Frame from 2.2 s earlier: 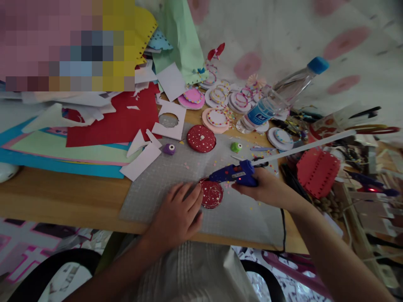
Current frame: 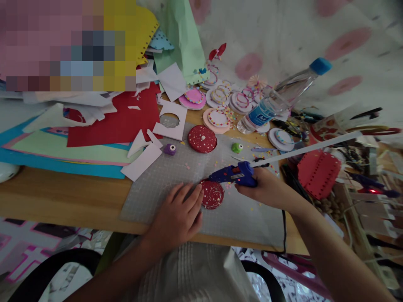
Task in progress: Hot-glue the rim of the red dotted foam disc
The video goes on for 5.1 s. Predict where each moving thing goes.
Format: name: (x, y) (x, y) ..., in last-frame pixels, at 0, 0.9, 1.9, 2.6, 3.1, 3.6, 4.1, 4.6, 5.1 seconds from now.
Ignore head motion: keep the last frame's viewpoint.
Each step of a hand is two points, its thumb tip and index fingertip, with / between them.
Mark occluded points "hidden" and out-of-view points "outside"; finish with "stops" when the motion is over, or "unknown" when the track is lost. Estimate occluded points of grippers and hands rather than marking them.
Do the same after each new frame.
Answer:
right hand: (237, 186)/(245, 189) (237, 187)/(241, 193) (239, 189)/(245, 194) (242, 188)/(248, 192) (240, 187)/(246, 193) (242, 188)/(247, 194) stops

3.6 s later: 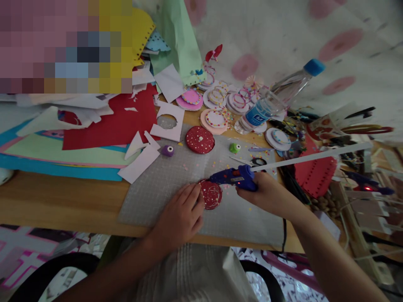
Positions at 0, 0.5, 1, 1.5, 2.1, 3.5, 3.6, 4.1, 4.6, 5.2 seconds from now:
blue hot glue gun: (239, 177) (243, 176) (242, 177) (241, 178) (240, 178) (236, 177) (237, 176) (249, 177) (243, 178) (241, 178)

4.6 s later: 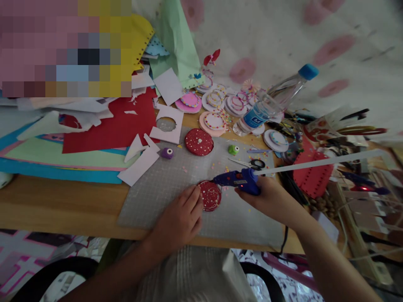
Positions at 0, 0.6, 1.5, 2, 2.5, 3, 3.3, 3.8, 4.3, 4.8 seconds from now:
blue hot glue gun: (242, 180) (240, 179) (233, 177) (237, 170) (231, 175) (230, 175) (230, 175) (230, 175) (229, 174) (236, 172)
right hand: (238, 189)/(242, 195) (238, 189)/(244, 195) (232, 187)/(235, 192) (234, 182)/(238, 186) (232, 187)/(239, 191) (230, 186)/(237, 191) (232, 187)/(239, 190) (232, 186)/(239, 190) (233, 187)/(239, 190) (235, 185)/(244, 189)

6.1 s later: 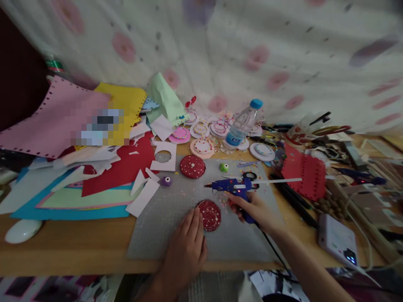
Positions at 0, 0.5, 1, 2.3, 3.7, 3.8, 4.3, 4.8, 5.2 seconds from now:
blue hot glue gun: (238, 188) (278, 196) hidden (285, 208) stops
left hand: (201, 239)/(204, 216) (201, 237)/(205, 214) (202, 238)/(207, 214) (196, 239)/(204, 216) (192, 237)/(204, 218) (193, 237)/(203, 219) (196, 234)/(204, 218) (197, 234)/(205, 219) (199, 241)/(205, 220)
right hand: (227, 194)/(232, 205) (272, 197)/(264, 212) unknown

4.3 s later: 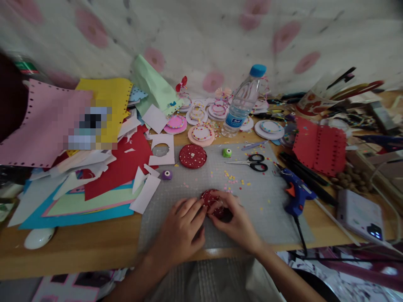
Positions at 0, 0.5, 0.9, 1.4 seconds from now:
left hand: (202, 225)/(209, 209) (202, 225)/(210, 210) (205, 233)/(210, 211) (205, 233)/(208, 215)

